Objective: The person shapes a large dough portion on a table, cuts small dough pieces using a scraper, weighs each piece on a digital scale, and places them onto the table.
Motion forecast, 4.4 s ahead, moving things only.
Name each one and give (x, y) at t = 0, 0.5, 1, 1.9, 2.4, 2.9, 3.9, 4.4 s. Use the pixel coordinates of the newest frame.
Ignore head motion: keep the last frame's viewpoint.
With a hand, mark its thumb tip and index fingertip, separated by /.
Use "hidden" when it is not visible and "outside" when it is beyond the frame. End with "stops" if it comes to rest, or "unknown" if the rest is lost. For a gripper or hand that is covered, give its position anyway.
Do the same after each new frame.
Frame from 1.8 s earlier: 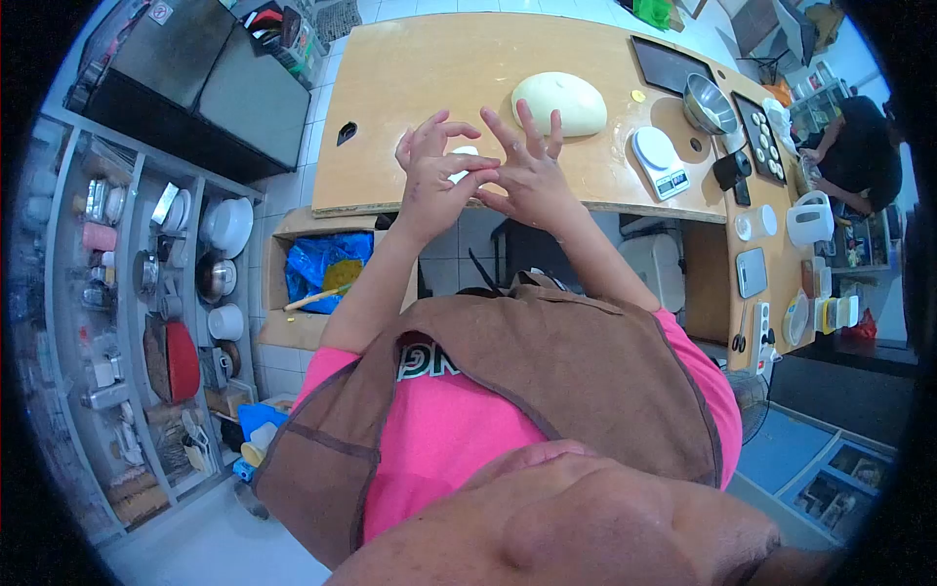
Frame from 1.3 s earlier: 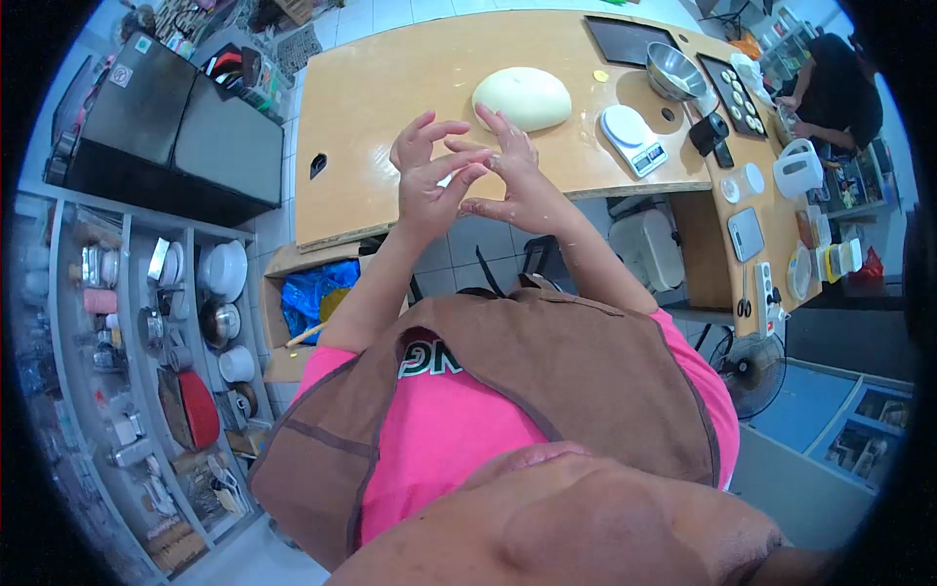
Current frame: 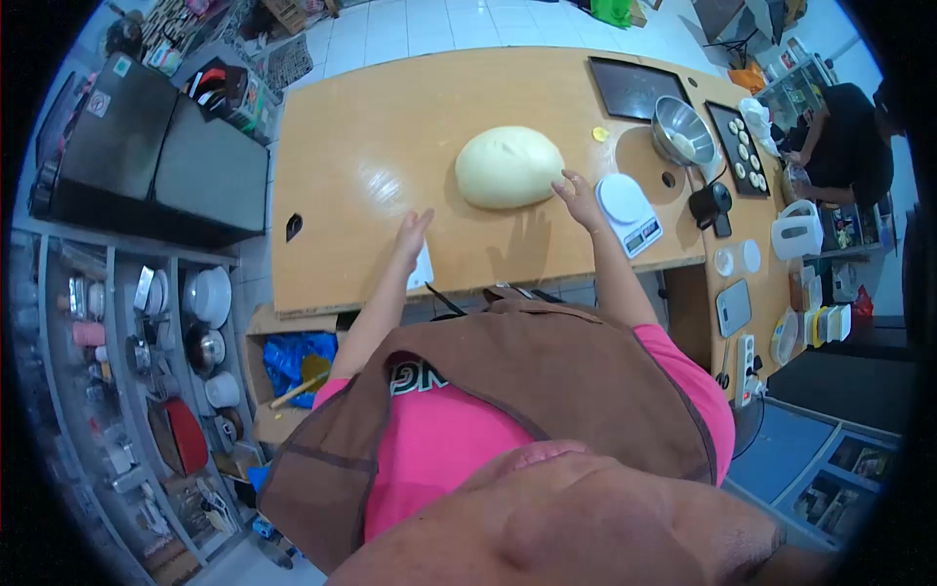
left hand: (430, 204)/(417, 206) (469, 142)/(475, 152) (487, 129)/(455, 116) (520, 198)/(499, 136) (518, 197)/(498, 136) (489, 210)/(487, 167) (476, 193)/(471, 190) (482, 195)/(478, 191)
right hand: (551, 181)/(562, 166) (545, 124)/(537, 129) (562, 111)/(580, 103) unknown

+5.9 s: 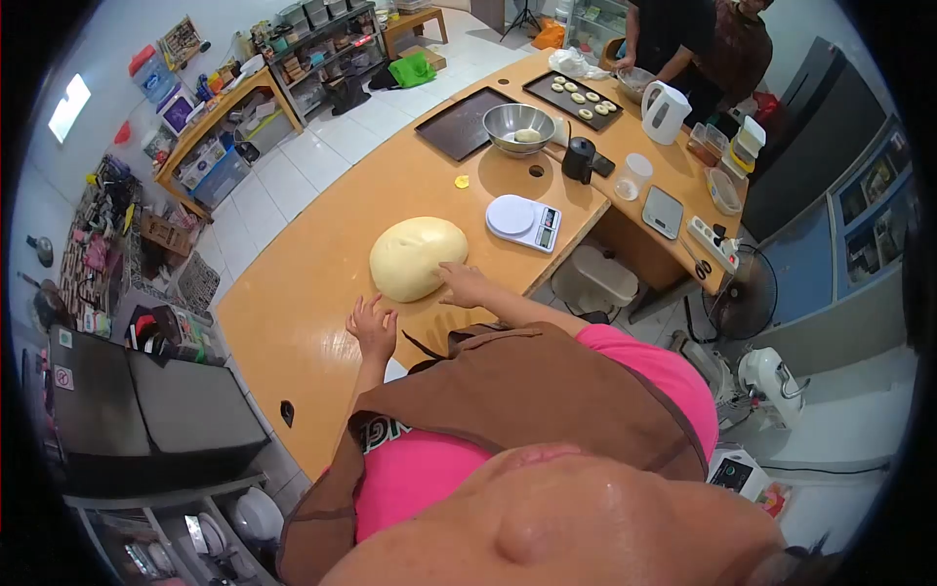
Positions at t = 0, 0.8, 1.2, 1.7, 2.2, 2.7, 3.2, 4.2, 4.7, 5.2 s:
white plastic dough scraper: (394, 371) (394, 371) (394, 371) (398, 375) (391, 312) (431, 217) (401, 252) (407, 296) (389, 306) (415, 338)
right hand: (442, 299)/(435, 266) (443, 316)/(435, 286) (453, 310)/(445, 281) (455, 303)/(450, 275) (389, 321)/(378, 297) (424, 210)/(423, 215) (402, 249)/(392, 235) (417, 292)/(409, 284) (400, 305)/(391, 296) (416, 332)/(409, 327)

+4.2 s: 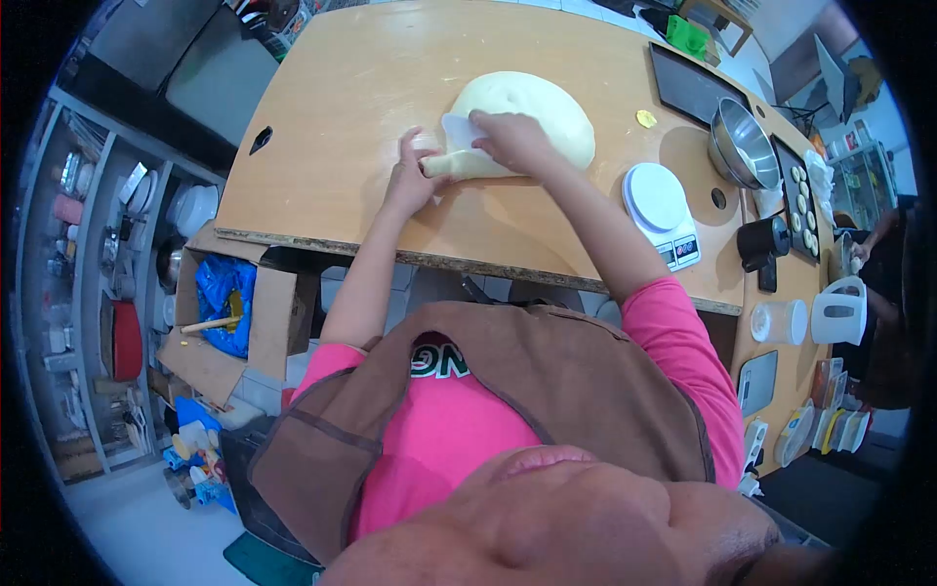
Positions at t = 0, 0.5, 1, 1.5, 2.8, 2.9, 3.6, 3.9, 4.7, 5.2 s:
white plastic dough scraper: (464, 135) (435, 125) (427, 185) (698, 149) (651, 280) (641, 284) (692, 225) (642, 139) (562, 11) outside
small dough piece: hidden hidden hidden (463, 116) (645, 146) (641, 142) (612, 108) (601, 138) hidden hidden
left hand: (454, 170)/(433, 148) (443, 205)/(433, 184) (430, 213)/(418, 202) (464, 125)/(459, 102) (639, 148)/(651, 131) (636, 147)/(646, 131) (610, 116)/(615, 93) (600, 107)/(609, 118) outside/(547, 2) outside
right hand: (476, 141)/(480, 125) (445, 133)/(448, 117) (430, 180)/(430, 167) (700, 146)/(696, 144) (646, 272)/(652, 223) (631, 283)/(636, 226) (695, 218)/(693, 210) (653, 145)/(652, 133) (536, 421)/(535, 427) (571, 373)/(567, 378)

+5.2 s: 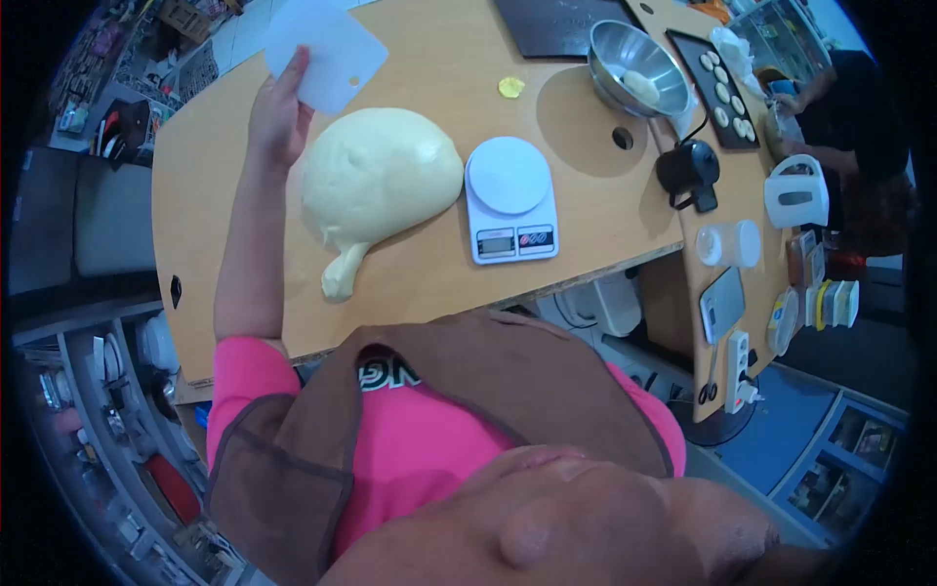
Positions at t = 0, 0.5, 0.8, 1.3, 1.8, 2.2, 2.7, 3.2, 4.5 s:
white plastic dough scraper: (326, 54) (425, 148) (530, 190) (550, 208) (562, 191) (543, 225) (637, 191) (557, 159) (337, 311)
white digital kitchen scale: (511, 199) (511, 199) (511, 199) (511, 199) (513, 202) (516, 218) stops
small dough piece: hidden hidden hidden (498, 157) (539, 139) (516, 188) stops
left hand: (298, 45)/(314, 38) (398, 136)/(412, 128) (520, 201)/(515, 160) (502, 178)/(507, 133) (500, 183)/(490, 106) (492, 204)/(486, 136) (298, 217)/(265, 203) (461, 211)/(462, 184) (326, 308)/(319, 298)
right hand: (537, 352)/(536, 358) (587, 310)/(585, 316) (555, 225)/(559, 196) (514, 147)/(499, 156) (543, 133)/(545, 132) (524, 179)/(521, 173) (665, 175)/(639, 177) (569, 171)/(578, 156) (363, 315)/(323, 292)

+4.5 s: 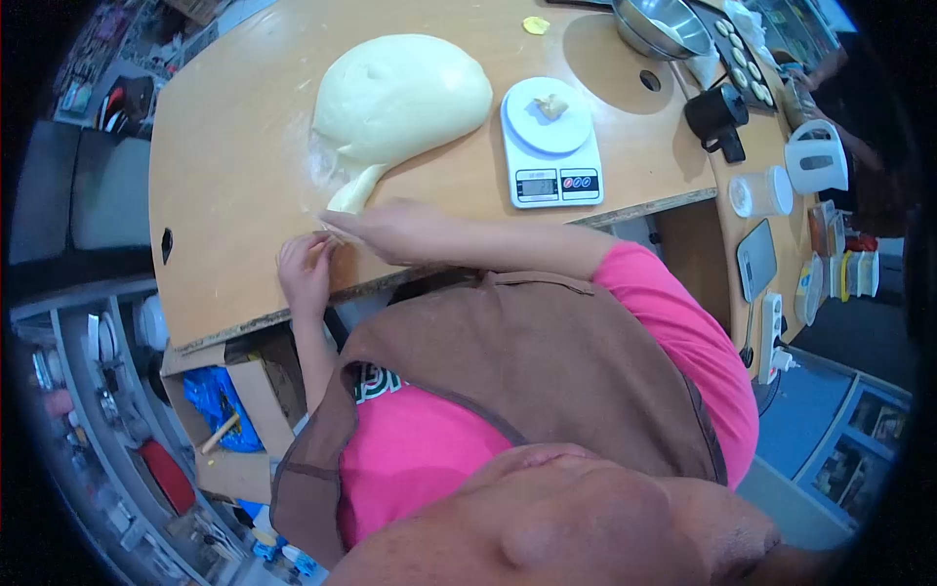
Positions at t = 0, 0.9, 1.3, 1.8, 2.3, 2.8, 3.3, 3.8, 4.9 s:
white plastic dough scraper: (343, 233) (636, 102) (642, 107) (649, 106) (614, 100) (578, 98) (586, 100) (599, 87) (614, 86)
small dough piece: (550, 107) (550, 107) (551, 107) (552, 105) (552, 105) (549, 100) (316, 37) hidden (269, 122)
left hand: (329, 242)/(322, 231) (556, 92)/(547, 56) (544, 102)/(555, 75) (390, 81)/(335, 30) (352, 142)/(321, 116) (555, 110)/(542, 72) (318, 39)/(299, 28) (307, 84)/(287, 64) (498, 69)/(485, 18)
right hand: (374, 238)/(328, 209) (638, 106)/(667, 78) (643, 108)/(671, 84) (650, 108)/(679, 85) (615, 100)/(637, 67) (582, 101)/(603, 67) (586, 99)/(605, 71) (598, 89)/(621, 64) (611, 89)/(635, 69)

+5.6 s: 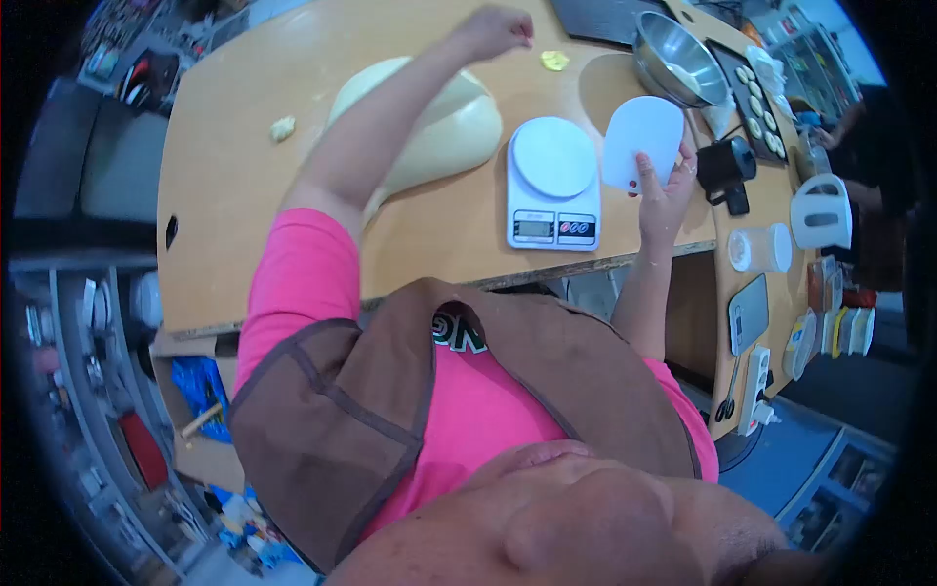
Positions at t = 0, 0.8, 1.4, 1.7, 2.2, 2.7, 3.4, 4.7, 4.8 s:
white plastic dough scraper: (643, 144) (335, 219) (382, 248) (622, 164) (655, 177) (632, 153) (576, 140) (636, 158) (614, 154)
small dough piece: hidden (335, 236) (315, 248) (480, 154) (561, 152) (561, 152) (546, 147) (561, 151) (561, 151)
left hand: (528, 37)/(529, 26) (347, 242)/(328, 225) (321, 256)/(312, 233) (477, 156)/(480, 127) (484, 107)/(478, 88) (349, 244)/(334, 235) (553, 155)/(546, 143) (450, 167)/(438, 143) (513, 168)/(507, 145)
right hand: (641, 148)/(670, 132) (349, 228)/(331, 179) (397, 248)/(374, 202) (618, 170)/(659, 134) (654, 178)/(694, 157) (630, 155)/(672, 132) (579, 144)/(594, 101) (637, 160)/(674, 141) (617, 157)/(649, 128)

